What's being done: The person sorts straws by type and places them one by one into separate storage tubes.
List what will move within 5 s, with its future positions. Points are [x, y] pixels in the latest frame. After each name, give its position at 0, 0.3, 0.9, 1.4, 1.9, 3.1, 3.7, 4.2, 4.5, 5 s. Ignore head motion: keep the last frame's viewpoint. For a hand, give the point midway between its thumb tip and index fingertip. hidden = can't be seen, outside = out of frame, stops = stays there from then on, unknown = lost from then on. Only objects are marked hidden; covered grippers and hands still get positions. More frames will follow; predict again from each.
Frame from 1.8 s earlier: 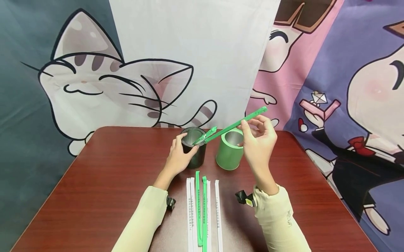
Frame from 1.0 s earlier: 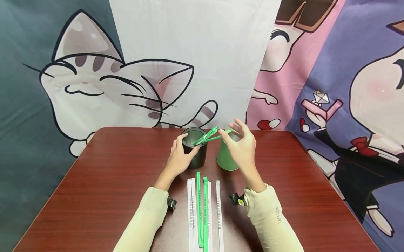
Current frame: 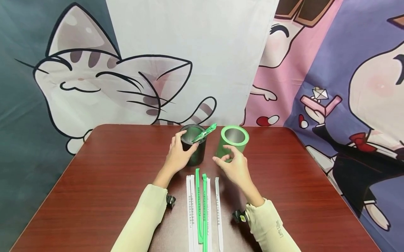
white wrapped straw: [219, 214] [219, 214] [219, 214] [219, 214] [226, 213] [223, 188] [226, 156] [235, 132] [232, 129] [225, 127]
right hand: [218, 153] [217, 160] [218, 177] [216, 183] [218, 184] [224, 160] [235, 139] [247, 122] [245, 120] [238, 118]

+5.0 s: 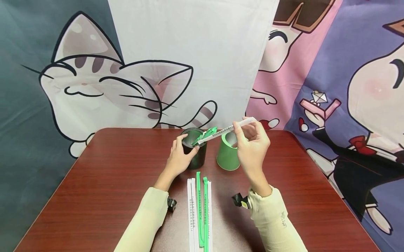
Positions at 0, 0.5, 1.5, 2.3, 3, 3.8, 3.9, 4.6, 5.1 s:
white wrapped straw: [225, 130] [220, 132] [207, 136] stops
white wrapped straw: [210, 217] [210, 217] [210, 217] [210, 217] [210, 217] [211, 216] [212, 216] [223, 215] [225, 210]
right hand: [237, 121] [230, 122] [219, 141] [211, 163] [209, 178] [212, 190] [213, 190] [215, 188] [217, 180]

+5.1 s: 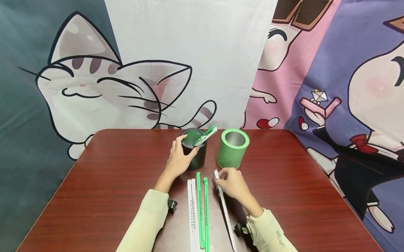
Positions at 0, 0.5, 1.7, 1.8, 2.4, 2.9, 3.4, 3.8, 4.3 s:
white wrapped straw: [225, 211] [229, 193] [237, 128] [235, 128] [228, 129] [223, 131] [210, 144] [205, 137] hidden
right hand: [217, 180] [226, 161] [259, 118] [258, 119] [247, 120] [241, 122] [226, 124] [223, 129] [211, 162]

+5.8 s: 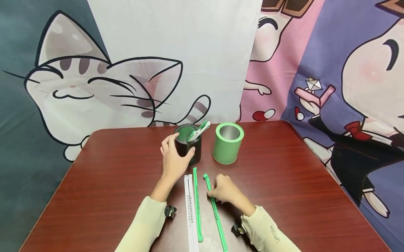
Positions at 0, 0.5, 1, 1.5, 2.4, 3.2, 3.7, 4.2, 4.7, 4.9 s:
green wrapped straw: [215, 212] [223, 215] [228, 214] [225, 200] [226, 187] [247, 138] [256, 120] [264, 113] [256, 117] [254, 120]
left hand: [186, 140] [186, 151] [203, 163] [210, 172] [207, 170] [215, 165] [219, 153] [221, 139] [222, 134] [222, 134]
right hand: [212, 196] [216, 197] [221, 194] [218, 181] [221, 168] [247, 119] [264, 106] [273, 104] [266, 111] [262, 114]

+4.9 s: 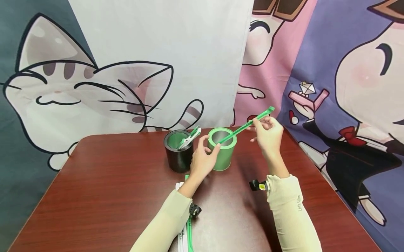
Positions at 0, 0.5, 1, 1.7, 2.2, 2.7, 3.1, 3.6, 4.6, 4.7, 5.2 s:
green wrapped straw: [246, 126] [233, 135] [230, 131] stops
green wrapped straw: [189, 225] [189, 225] [189, 225] [189, 225] [189, 225] [189, 225] [188, 218] [189, 216] [199, 190] [201, 187] [201, 157]
left hand: [214, 140] [214, 140] [214, 140] [211, 154] [195, 165] [188, 184] [187, 191] [188, 191] [196, 171] [198, 169] [195, 146]
right hand: [255, 119] [245, 127] [241, 138] [227, 137] stops

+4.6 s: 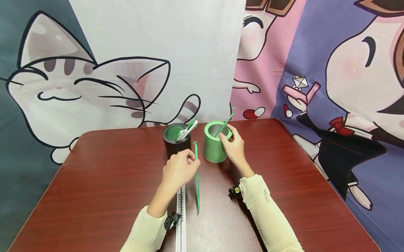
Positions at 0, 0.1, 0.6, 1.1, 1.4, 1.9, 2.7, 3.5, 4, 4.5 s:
green wrapped straw: [197, 178] [198, 174] [198, 147] [197, 120] [199, 115] [203, 120] [209, 130] stops
left hand: [194, 162] [196, 160] [192, 138] [190, 114] [192, 107] [199, 115] [196, 145] [177, 180] [175, 188] [176, 186]

